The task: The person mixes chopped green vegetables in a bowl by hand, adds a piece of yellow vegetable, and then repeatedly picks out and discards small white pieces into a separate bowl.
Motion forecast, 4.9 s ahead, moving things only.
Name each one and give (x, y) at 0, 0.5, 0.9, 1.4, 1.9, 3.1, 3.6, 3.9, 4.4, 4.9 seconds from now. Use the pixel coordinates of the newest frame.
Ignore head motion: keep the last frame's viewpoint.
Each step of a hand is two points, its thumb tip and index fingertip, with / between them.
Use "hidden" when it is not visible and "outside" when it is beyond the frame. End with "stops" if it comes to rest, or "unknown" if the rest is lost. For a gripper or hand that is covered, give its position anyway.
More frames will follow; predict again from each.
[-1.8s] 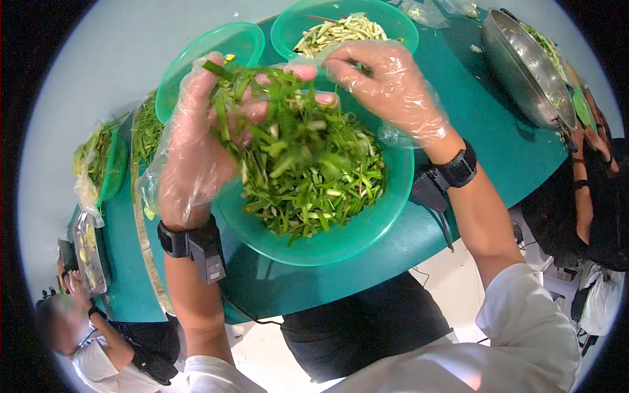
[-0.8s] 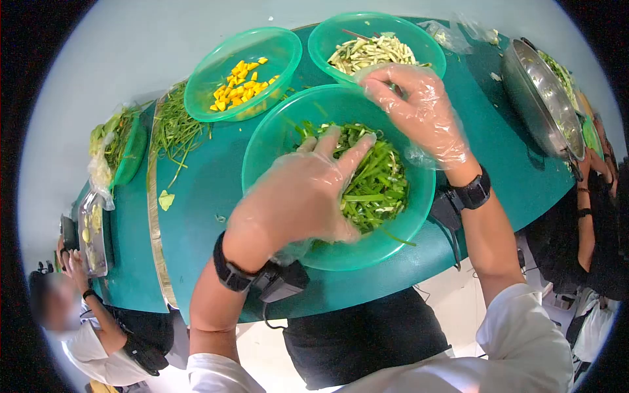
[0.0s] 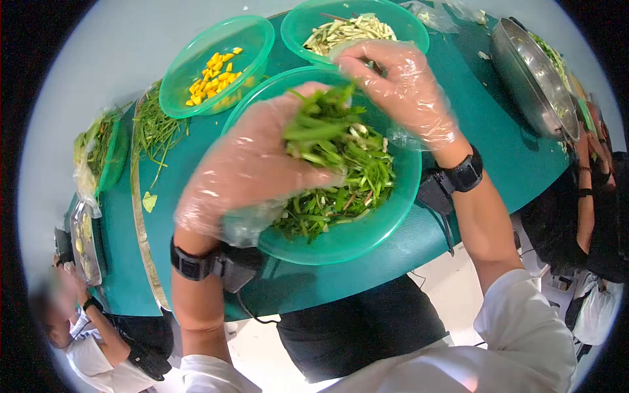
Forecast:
chopped green vegetables: (332, 157) (321, 168) (322, 189) (321, 169) (312, 155) (313, 158) (324, 190) (323, 186) (317, 169) (305, 126)
left hand: (325, 173)/(331, 98) (314, 176)/(314, 114) (298, 228)/(297, 145) (312, 188)/(306, 130) (295, 159)/(260, 100) (270, 121)/(265, 92) (310, 177)/(281, 117) (320, 226)/(305, 138) (311, 187)/(289, 113) (294, 156)/(264, 81)
right hand: (345, 64)/(346, 59) (345, 61)/(342, 53) (362, 201)/(299, 124) (343, 169)/(323, 136) (321, 154)/(302, 97) (314, 150)/(309, 80) (341, 192)/(301, 108) (352, 200)/(306, 129) (327, 173)/(295, 117) (318, 136)/(310, 80)

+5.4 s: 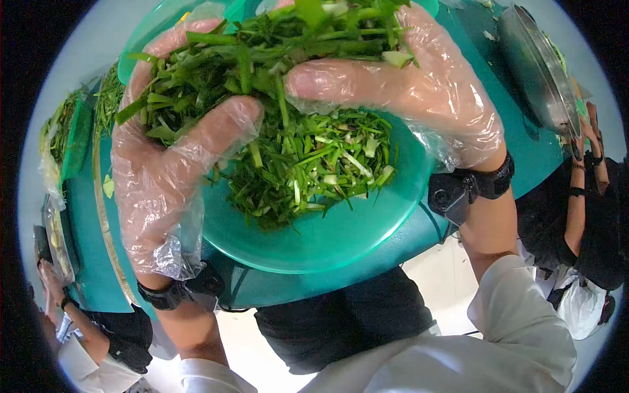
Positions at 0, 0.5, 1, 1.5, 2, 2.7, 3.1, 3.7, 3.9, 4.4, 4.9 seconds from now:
chopped green vegetables: (280, 98) (294, 102) (303, 139) (303, 142) (292, 118) (288, 139) stops
small white scallion piece: (397, 59) (398, 63) (413, 55) (379, 121) (339, 81) (333, 116) (322, 128) (283, 81) (283, 72) (278, 93) (275, 108)
left hand: (263, 112)/(213, 31) (240, 102)/(207, 56) (252, 88)/(229, 50) (296, 168)/(276, 69) (242, 113)/(235, 58) (311, 152)/(295, 69) (308, 152)/(305, 108) (259, 127)/(257, 103) (271, 117)/(255, 80) (256, 122)/(242, 100) (251, 142)/(242, 112)
right hand: (272, 91)/(266, 22) (268, 107)/(274, 21) (303, 78)/(288, 27) (315, 131)/(279, 73) (314, 77)/(295, 26) (323, 114)/(287, 25) (297, 115)/(293, 60) (294, 103)/(295, 69) (296, 95)/(302, 62) (292, 109)/(293, 74) (293, 109)/(288, 88)

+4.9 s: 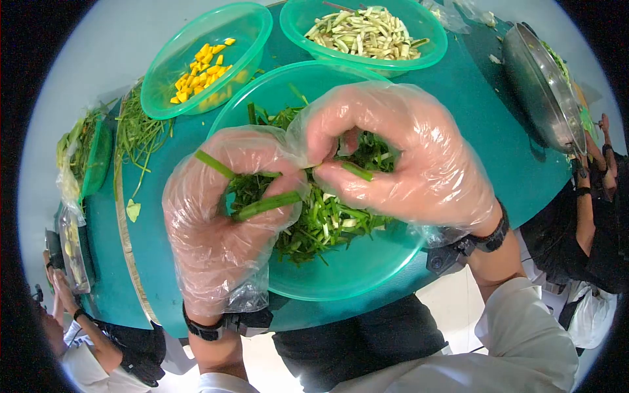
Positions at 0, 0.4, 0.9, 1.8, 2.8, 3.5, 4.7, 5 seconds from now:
small white scallion piece: (308, 169) (294, 149) (295, 165) (307, 177) hidden hidden hidden hidden
left hand: (285, 195)/(278, 171) (278, 173)/(264, 154) (278, 181)/(266, 158) (284, 186)/(272, 166) (335, 203)/(327, 159) (320, 219)/(316, 186) (316, 244)/(305, 183) (323, 258)/(318, 207)
right hand: (323, 171)/(320, 154) (333, 142)/(327, 128) (326, 168)/(321, 152) (328, 193)/(338, 175) (318, 153)/(314, 144) (304, 201)/(271, 113) (344, 243)/(346, 236) (365, 272)/(357, 256)

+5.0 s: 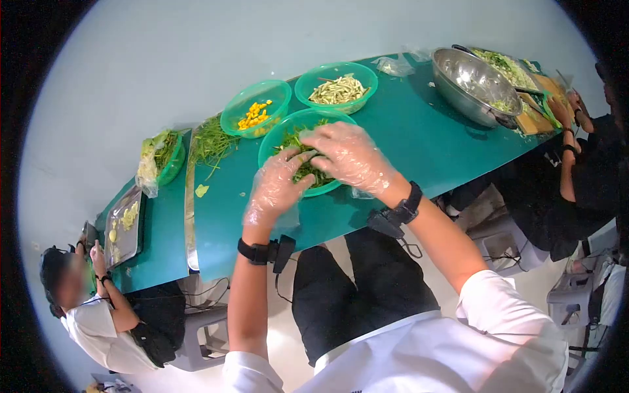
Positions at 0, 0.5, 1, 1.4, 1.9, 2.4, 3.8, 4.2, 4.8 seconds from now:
left hand: (311, 179)/(307, 154) (298, 173)/(297, 150) (319, 163)/(321, 153) (320, 174)/(316, 172) (322, 169)/(319, 163) (315, 135)/(312, 130) (196, 85)/(203, 88) (195, 76)/(196, 69) (279, 155)/(280, 145)
right hand: (317, 156)/(313, 149) (331, 141)/(333, 141) (355, 131)/(355, 123) (351, 135)/(351, 122) stops

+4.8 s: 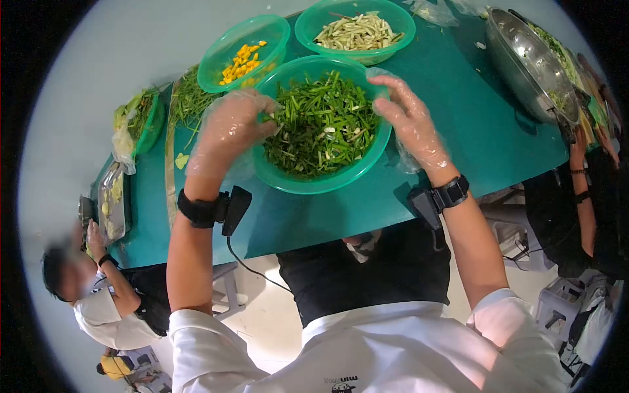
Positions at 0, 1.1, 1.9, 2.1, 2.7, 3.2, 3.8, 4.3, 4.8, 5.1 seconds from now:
left hand: (268, 124)/(268, 109) (272, 133)/(277, 119) (291, 102)/(295, 97) (316, 47)/(320, 44) (245, 236)/(246, 222) (291, 291)/(302, 288) (267, 277)/(269, 273) (348, 302)/(330, 307) (323, 319)/(331, 321) (342, 301)/(330, 307)

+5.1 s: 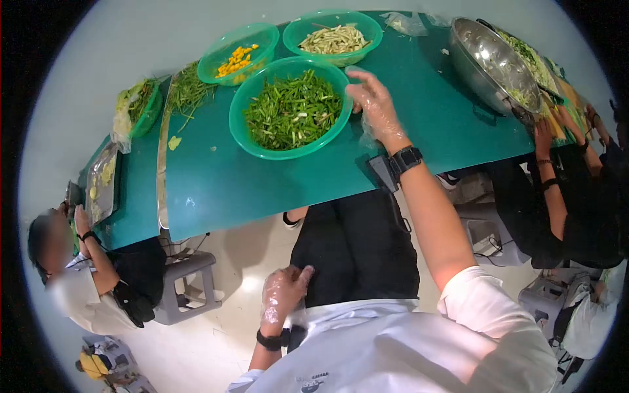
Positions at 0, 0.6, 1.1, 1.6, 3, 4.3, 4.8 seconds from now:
chopped green vegetables: (293, 111) (293, 111) (293, 111) (293, 111) (272, 98) (272, 105) (276, 101)
long pale vegetable strip: hidden hidden hidden hidden (267, 70) (271, 77) (293, 41)
left hand: (310, 271)/(299, 280) (289, 272)/(286, 266) (244, 199)/(242, 199) (288, 127)/(298, 89) (260, 80)/(267, 64) (263, 81)/(270, 78) (261, 78)/(271, 78)
right hand: (348, 89)/(347, 76) (346, 89)/(344, 78) (355, 82)/(354, 74) (360, 80)/(359, 71) (293, 72)/(292, 59) (282, 80)/(283, 71) (304, 44)/(307, 38)

